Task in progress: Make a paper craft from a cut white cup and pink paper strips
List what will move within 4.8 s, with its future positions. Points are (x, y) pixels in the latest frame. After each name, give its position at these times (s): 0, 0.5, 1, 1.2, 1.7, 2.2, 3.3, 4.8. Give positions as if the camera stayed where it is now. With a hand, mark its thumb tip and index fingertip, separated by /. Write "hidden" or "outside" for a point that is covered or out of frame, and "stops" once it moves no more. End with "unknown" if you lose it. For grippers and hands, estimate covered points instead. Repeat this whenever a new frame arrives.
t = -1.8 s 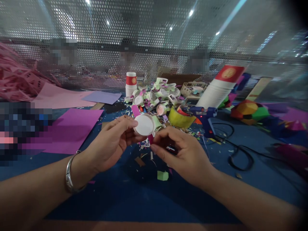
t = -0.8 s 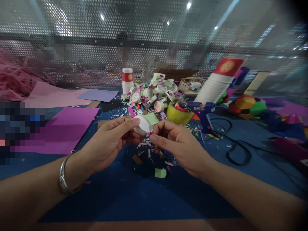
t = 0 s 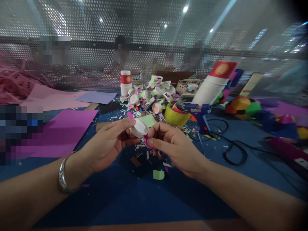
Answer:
white cut cup craft with pink strips: (139, 128) (140, 127) (141, 131) (142, 132) (142, 135) stops
left hand: (136, 120)/(140, 124) (139, 125)/(142, 123) (144, 128)/(144, 131) (147, 133)/(146, 131) (148, 134)/(144, 136) (146, 140)/(144, 134) (145, 143)/(143, 137) (148, 136)/(143, 126)
right hand: (146, 140)/(150, 137) (146, 140)/(152, 135) (151, 140)/(149, 141) (152, 141)/(150, 142) (150, 146)/(149, 148) (149, 147)/(149, 148) (148, 150)/(146, 151) (149, 145)/(149, 146)

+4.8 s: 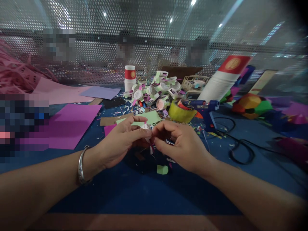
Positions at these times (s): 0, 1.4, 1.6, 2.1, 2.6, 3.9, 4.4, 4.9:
white cut cup craft with pink strips: (146, 130) (146, 132) (146, 133) (148, 133) (149, 126) (151, 135) (145, 130) (150, 136)
left hand: (153, 131)/(148, 121) (150, 143)/(146, 120) (150, 144)/(148, 121) (148, 135)/(148, 118) (153, 129)/(151, 125) (154, 135)/(151, 133) (147, 133)/(149, 130) (145, 138)/(159, 136)
right hand: (154, 140)/(154, 141) (154, 145)/(153, 147) (154, 147)/(152, 148) (155, 147)/(153, 146) (158, 133)/(156, 133) (158, 133)/(160, 127) (159, 128)/(158, 125) (156, 133)/(157, 126)

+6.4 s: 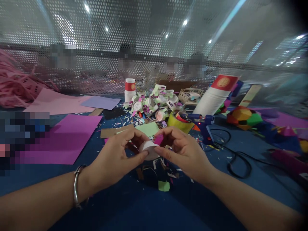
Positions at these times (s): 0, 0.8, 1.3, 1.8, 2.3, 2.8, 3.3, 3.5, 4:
white cut cup craft with pink strips: (150, 150) (152, 146) (151, 146) (153, 140) (150, 137) (146, 141) (148, 141) (145, 135) (144, 131)
left hand: (149, 152)/(148, 144) (154, 155)/(149, 150) (152, 153)/(149, 150) (154, 136)/(152, 137) (150, 130)/(151, 132) (145, 137)/(147, 138) (145, 137)/(147, 138) (141, 132)/(145, 132) (142, 131)/(143, 126)
right hand: (156, 148)/(156, 140) (152, 151)/(154, 136) (153, 152)/(154, 136) (159, 144)/(158, 135) (161, 142)/(159, 133) (156, 140)/(154, 140) (186, 125)/(183, 124) (221, 107)/(224, 103) (194, 126)/(193, 122)

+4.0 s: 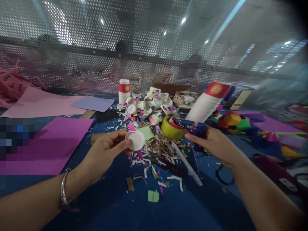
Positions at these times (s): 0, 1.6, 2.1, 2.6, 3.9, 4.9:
white cut cup craft with pink strips: (135, 140) (139, 148) (139, 150) (138, 149) (139, 145) (138, 143)
blue hot glue gun: (196, 130) (194, 145) stops
left hand: (132, 140)/(135, 133) (137, 143)/(140, 150) (137, 143)/(138, 154) (136, 143)/(139, 152) (137, 148)/(140, 149) (138, 143)/(138, 148)
right hand: (186, 133)/(186, 128) (179, 155)/(180, 162) (180, 155)/(182, 160) (180, 153)/(181, 159) (179, 153)/(176, 150) (179, 152)/(176, 147)

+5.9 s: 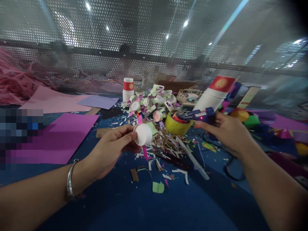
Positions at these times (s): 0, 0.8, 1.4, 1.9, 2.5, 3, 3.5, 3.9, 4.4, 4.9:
white cut cup craft with pink strips: (142, 135) (140, 135) (132, 127) (116, 107) (136, 163) stops
blue hot glue gun: (203, 116) (200, 122) stops
small magenta paper rectangle: (106, 139) (106, 139) (106, 139) (106, 139) (107, 143) (108, 147) (106, 124) (122, 120) (130, 128) (130, 126)
light green paper strip: (152, 128) (152, 128) (152, 128) (152, 128) (152, 128) (134, 135) (135, 139) stops
dark-handled scissors: (173, 159) (173, 159) (173, 159) hidden hidden hidden (174, 155) (175, 150) (168, 137) (163, 138)
left hand: (140, 133)/(144, 134) (138, 132)/(143, 132) (127, 126)/(129, 129) (111, 110)/(113, 109) (136, 152)/(138, 155) (116, 145)/(116, 141) (106, 126)/(107, 120) (127, 126)/(127, 129) (136, 131)/(139, 132) (135, 129)/(136, 131)
right hand: (197, 122)/(200, 121) (204, 117)/(206, 112) (165, 150)/(164, 153) (161, 146)/(161, 148) (166, 146)/(167, 148) (167, 153)/(174, 157) (170, 160)/(176, 161) (172, 148)/(178, 150) (166, 138)/(164, 139) (160, 142)/(160, 140)

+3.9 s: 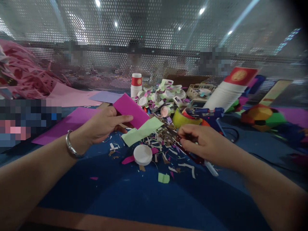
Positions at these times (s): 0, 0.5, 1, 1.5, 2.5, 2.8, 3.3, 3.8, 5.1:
small magenta paper rectangle: (131, 111) (139, 118) (139, 116) (142, 113) (146, 116) (146, 119) (146, 120) stops
dark-handled scissors: (182, 144) (175, 130) (170, 131) (169, 134) (169, 133) (167, 134) (167, 135) (167, 135) (170, 134)
left hand: (135, 118)/(135, 121) (144, 123)/(146, 124) (143, 121)/(144, 122) (142, 118)/(144, 118) (147, 124)/(148, 124) (151, 128)/(155, 128) (151, 128)/(153, 129) (151, 127)/(153, 131) (152, 129)/(155, 131)
right hand: (179, 142)/(185, 144) (173, 130)/(172, 132) (167, 134)/(167, 133) (166, 137)/(167, 138) (167, 136)/(167, 138) (165, 136)/(165, 138) (165, 136)/(165, 139) (165, 136)/(168, 142) (164, 137)/(164, 142)

